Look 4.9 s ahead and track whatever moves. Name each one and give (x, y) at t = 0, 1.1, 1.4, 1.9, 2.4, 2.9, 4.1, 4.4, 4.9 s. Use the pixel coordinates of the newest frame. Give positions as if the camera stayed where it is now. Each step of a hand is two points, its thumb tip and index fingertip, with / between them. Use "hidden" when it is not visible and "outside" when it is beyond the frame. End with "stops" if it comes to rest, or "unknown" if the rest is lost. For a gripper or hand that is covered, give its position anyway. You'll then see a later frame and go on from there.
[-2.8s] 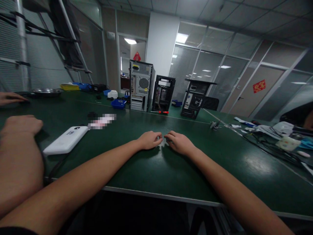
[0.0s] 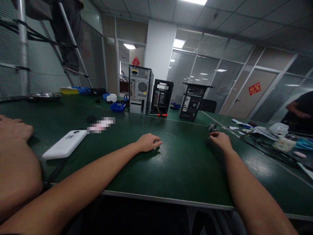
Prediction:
small gray metal part: hidden (208, 141) (208, 141) (208, 140) (208, 140) (207, 141) (174, 137) (165, 142) (173, 135)
right hand: (211, 137)/(210, 135) (209, 136)/(211, 137) (210, 137)/(212, 137) (209, 137)/(210, 137) (208, 138)/(210, 138) (207, 137)/(209, 137) (174, 141)/(170, 132) (166, 146)/(160, 136) (174, 139)/(168, 130)

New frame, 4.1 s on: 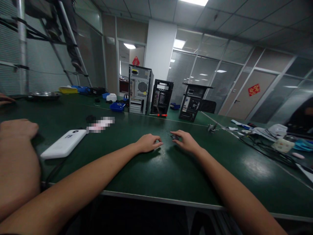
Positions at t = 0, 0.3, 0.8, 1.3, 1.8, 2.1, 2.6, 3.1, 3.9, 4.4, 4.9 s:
small gray metal part: (174, 137) (165, 142) (173, 136) (165, 142) (188, 142) (200, 142) (215, 142) (216, 141) (214, 140) (214, 140) (215, 143)
right hand: (174, 141)/(170, 132) (166, 147)/(160, 137) (174, 139)/(168, 131) (162, 145)/(163, 143) (198, 135)/(199, 136) (208, 136)/(209, 138) (215, 131)/(216, 131) (217, 137)/(216, 137) (217, 138)/(216, 138) (216, 137)/(216, 138) (212, 139)/(216, 141)

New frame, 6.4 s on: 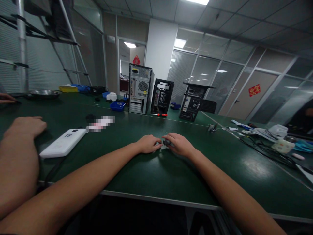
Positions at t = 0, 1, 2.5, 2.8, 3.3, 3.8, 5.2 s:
small gray metal part: (166, 142) hidden (210, 142) stops
right hand: (169, 145)/(162, 138) (181, 136)/(181, 136) (215, 135)/(213, 133) (213, 136)/(212, 135) (211, 138)/(211, 137) (212, 138)/(212, 138) (208, 143)/(211, 140)

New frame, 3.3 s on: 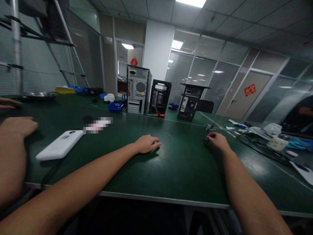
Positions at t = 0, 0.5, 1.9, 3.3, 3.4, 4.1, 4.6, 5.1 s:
small gray metal part: (207, 140) (208, 139) (207, 140) (168, 136) (165, 138) (165, 139) (188, 140) (205, 140)
right hand: (208, 137)/(208, 137) (209, 137)/(209, 137) (205, 143)/(208, 140) (169, 141)/(163, 131) (166, 145)/(160, 136) (165, 141)/(165, 141) (198, 134)/(197, 135) (208, 130)/(204, 132)

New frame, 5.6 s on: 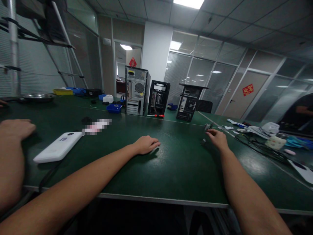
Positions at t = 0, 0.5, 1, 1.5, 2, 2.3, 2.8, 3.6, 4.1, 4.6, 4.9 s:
small gray metal part: (204, 140) (204, 140) (205, 141) (203, 139) (173, 139) (163, 143) (167, 136) hidden hidden (204, 139) (204, 139)
right hand: (207, 133)/(207, 132) (208, 138)/(207, 138) (205, 139)/(207, 140) (201, 143)/(201, 137) (173, 142)/(169, 136) (162, 148)/(157, 140) (169, 142)/(163, 129) (179, 133)/(179, 134) (204, 132)/(201, 133) (208, 134)/(208, 133) (206, 137)/(206, 135)

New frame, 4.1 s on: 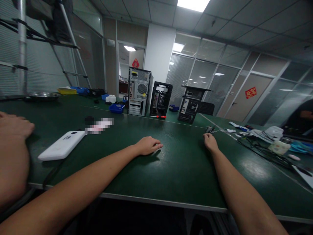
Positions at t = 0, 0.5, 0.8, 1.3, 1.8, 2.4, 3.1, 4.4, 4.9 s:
small gray metal part: hidden (206, 142) (206, 142) (206, 143) (207, 140) (174, 141) (175, 139) hidden hidden
right hand: (206, 135)/(203, 136) (210, 137)/(210, 135) (209, 140)/(208, 138) (206, 139)/(208, 141) (204, 141)/(206, 138) (174, 144)/(168, 139) (175, 142)/(170, 138) (202, 137)/(201, 139) (205, 136)/(205, 138)

